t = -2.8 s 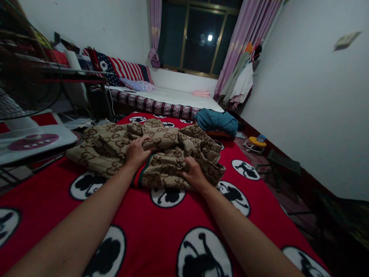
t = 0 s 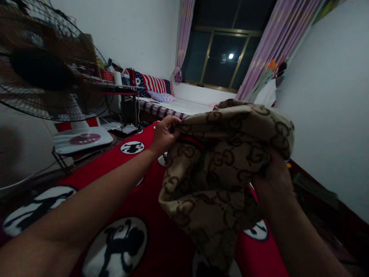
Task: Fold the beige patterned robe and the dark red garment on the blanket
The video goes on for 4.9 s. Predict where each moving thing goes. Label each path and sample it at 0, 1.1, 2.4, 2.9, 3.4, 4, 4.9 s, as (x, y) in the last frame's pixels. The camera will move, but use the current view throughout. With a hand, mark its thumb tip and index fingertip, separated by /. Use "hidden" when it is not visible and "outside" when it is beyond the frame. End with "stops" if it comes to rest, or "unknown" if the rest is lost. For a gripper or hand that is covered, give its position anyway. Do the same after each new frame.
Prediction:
beige patterned robe: (222, 169) (193, 204) (189, 198) (200, 196) (195, 192) (191, 191) (188, 188)
left hand: (180, 132)/(181, 127) (194, 183)/(209, 172) (125, 132)/(114, 129) (170, 173)/(173, 158) (173, 145)/(169, 139) (172, 159)/(181, 153) (173, 156)/(178, 149)
right hand: (265, 138)/(248, 131) (207, 175)/(201, 153) (232, 183)/(236, 168) (266, 179)/(265, 168) (249, 172)/(241, 162) (221, 172)/(218, 161) (219, 167)/(219, 159)

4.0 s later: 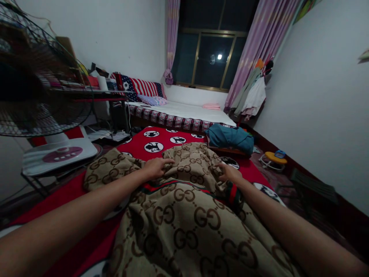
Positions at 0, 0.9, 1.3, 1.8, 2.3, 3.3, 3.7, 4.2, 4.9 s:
beige patterned robe: (187, 206) (184, 204) (182, 205) (178, 179) (183, 184) (177, 195) (181, 192) (192, 192) (184, 187)
left hand: (164, 171)/(174, 163) (165, 167)/(171, 157) (162, 170)/(169, 157) (159, 127)/(166, 120) (145, 214)/(155, 205) unknown
right hand: (219, 180)/(215, 167) (217, 175)/(216, 165) (214, 181)/(209, 166) (212, 144)/(209, 135) (245, 192)/(237, 184) (257, 220)/(271, 242) (227, 172)/(235, 160) (257, 158)/(257, 155) (209, 168)/(212, 161)

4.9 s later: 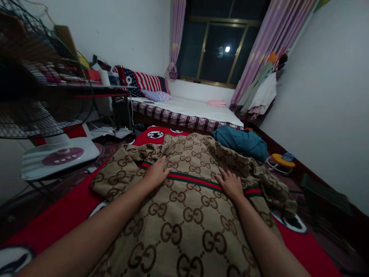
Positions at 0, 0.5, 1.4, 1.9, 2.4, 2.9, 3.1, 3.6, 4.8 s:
left hand: (170, 167)/(168, 158) (156, 152)/(154, 150) (190, 164)/(185, 155) (173, 195)/(178, 181) (166, 186)/(162, 176) (193, 161)/(195, 154) (194, 155)/(194, 148) (186, 153)/(183, 147) (120, 175)/(127, 167)
right hand: (217, 175)/(220, 167) (218, 175)/(220, 168) (218, 175)/(220, 168) (220, 188)/(221, 177) (245, 195)/(246, 195) (194, 161)/(194, 154) (195, 156)/(196, 149) (202, 156)/(205, 151) (189, 176)/(190, 168)

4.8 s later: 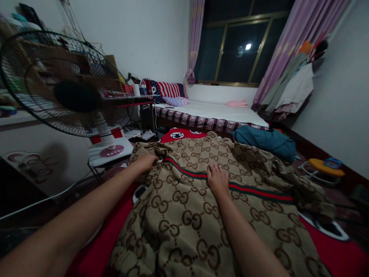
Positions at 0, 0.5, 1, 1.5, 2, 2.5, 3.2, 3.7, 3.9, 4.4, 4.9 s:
beige patterned robe: (205, 192) (213, 192) (222, 192) (215, 192) (217, 191) (217, 189) (218, 192) (213, 200) (212, 203) (210, 199) (213, 197)
right hand: (209, 171)/(210, 164) (228, 167)/(229, 160) (210, 175)/(208, 170) (214, 158)/(213, 155) (229, 157)/(232, 157) (207, 149)/(211, 143) (204, 156)/(204, 149) (197, 207)/(191, 191) (188, 206)/(184, 194) (219, 157)/(216, 158) (214, 161)/(211, 159)

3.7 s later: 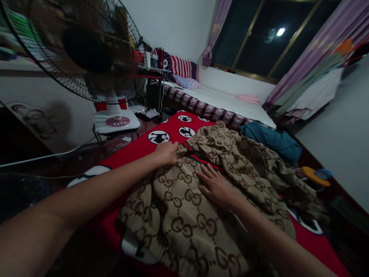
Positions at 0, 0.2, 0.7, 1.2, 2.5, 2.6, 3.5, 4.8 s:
beige patterned robe: (210, 185) (210, 187) (209, 183) (213, 181) (233, 186) (233, 184) (233, 188) (231, 177)
left hand: (175, 160)/(177, 149) (158, 175)/(159, 163) (152, 175)/(158, 164) (164, 169)/(169, 157) (210, 252)/(221, 245) (211, 255)/(223, 249) (216, 161)/(215, 150) (218, 162)/(215, 152)
right hand: (198, 187)/(194, 173) (191, 185)/(188, 175) (226, 147)/(222, 148) (220, 150)/(217, 148) (226, 165)/(218, 163) (229, 166)/(222, 163) (252, 179)/(252, 165) (218, 134)/(215, 133)

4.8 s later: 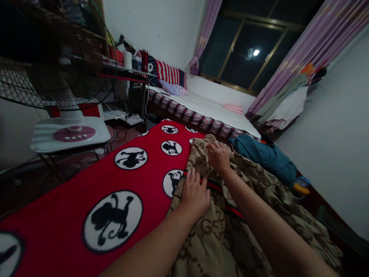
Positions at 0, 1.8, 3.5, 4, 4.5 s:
beige patterned robe: (228, 212) (242, 244) (263, 243) (239, 221) (245, 221)
left hand: (211, 190)/(206, 175) (207, 192)/(212, 183) (211, 154)/(208, 154) (216, 154)/(211, 149) (201, 149)/(199, 147)
right hand: (209, 152)/(205, 150) (347, 179)/(349, 181) outside unknown

